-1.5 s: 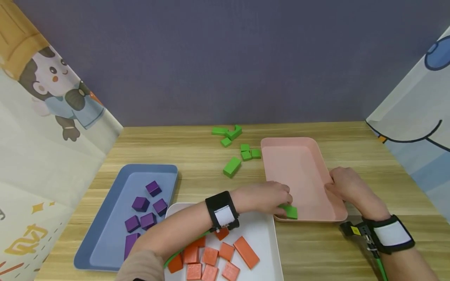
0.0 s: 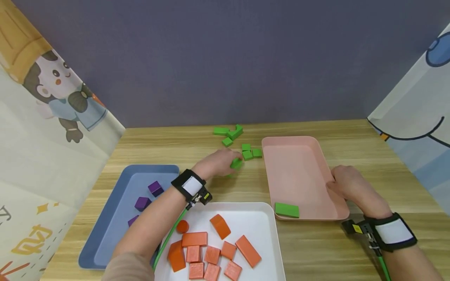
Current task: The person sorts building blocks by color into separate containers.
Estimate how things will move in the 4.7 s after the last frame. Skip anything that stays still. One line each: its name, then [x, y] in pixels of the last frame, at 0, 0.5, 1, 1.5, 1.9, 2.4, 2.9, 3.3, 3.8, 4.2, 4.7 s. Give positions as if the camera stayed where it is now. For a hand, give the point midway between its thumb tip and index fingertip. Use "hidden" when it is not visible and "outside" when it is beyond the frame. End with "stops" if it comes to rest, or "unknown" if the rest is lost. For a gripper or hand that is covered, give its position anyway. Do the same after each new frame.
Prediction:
thick green rectangular block: [234, 165] [235, 166] [260, 165] [294, 187] [297, 200] [295, 202] [287, 204] stops
small green square block: [227, 141] [227, 141] [227, 141] [227, 141] [227, 141] [227, 141] [227, 141] [227, 141] [227, 141] [229, 151] [264, 156]
left hand: [242, 167] [239, 166] [265, 165] [300, 193] [302, 202] [300, 203] [284, 167] [256, 142] [237, 151] [233, 153] [271, 158]
right hand: [334, 186] [334, 187] [334, 186] [334, 187] [334, 186] [334, 186] [334, 187] [334, 186] [334, 196] stops

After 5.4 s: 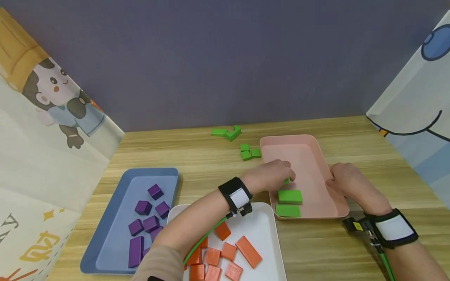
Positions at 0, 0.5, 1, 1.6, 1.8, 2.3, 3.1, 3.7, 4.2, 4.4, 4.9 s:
small green square block: [246, 155] [246, 155] [246, 155] [246, 155] [248, 158] [247, 161] [276, 164] [319, 208] [315, 211] [313, 212] [310, 214]
left hand: [293, 185] [287, 192] [284, 161] [259, 156] [256, 159] [252, 166] [280, 169] [323, 212] [317, 220] stops

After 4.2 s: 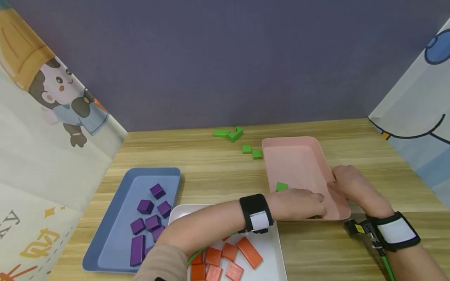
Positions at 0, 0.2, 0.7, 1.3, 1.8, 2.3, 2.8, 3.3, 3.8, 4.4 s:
small green square block: [247, 149] [247, 149] [247, 149] [247, 149] [247, 149] [244, 152] [247, 148] [283, 167] [300, 181] [311, 191]
left hand: [319, 221] [318, 221] [319, 220] [281, 168] [259, 148] [247, 154] [254, 152] [290, 171] [306, 186] [315, 200]

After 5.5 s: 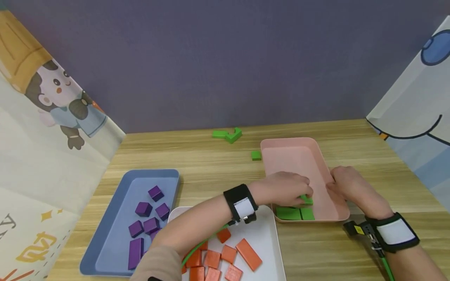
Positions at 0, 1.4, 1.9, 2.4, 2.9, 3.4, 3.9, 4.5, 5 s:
small green square block: [257, 155] [256, 158] [251, 160] [260, 152] [285, 161] [290, 169] [292, 178] [293, 183] [291, 182]
left hand: [307, 204] [262, 161] [255, 163] [267, 155] [292, 163] [298, 173] [297, 186] [299, 190] [288, 176]

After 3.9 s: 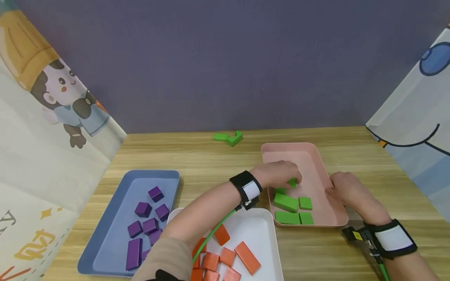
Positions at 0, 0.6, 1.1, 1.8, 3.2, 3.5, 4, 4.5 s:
green arch block: [235, 139] [235, 139] [235, 139] hidden [257, 136] [282, 143] [287, 165] [282, 175]
left hand: [297, 190] [299, 194] [288, 179] [254, 137] [261, 142] [285, 152] [293, 177] [281, 185]

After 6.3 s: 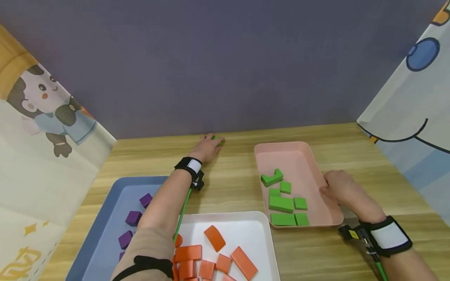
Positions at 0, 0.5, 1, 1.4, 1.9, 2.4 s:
flat green rectangular block: [214, 139] [230, 141] [275, 152] [304, 178] [304, 189] [302, 190]
left hand: [225, 143] [236, 143] [281, 154] [309, 180] [311, 197] [312, 201]

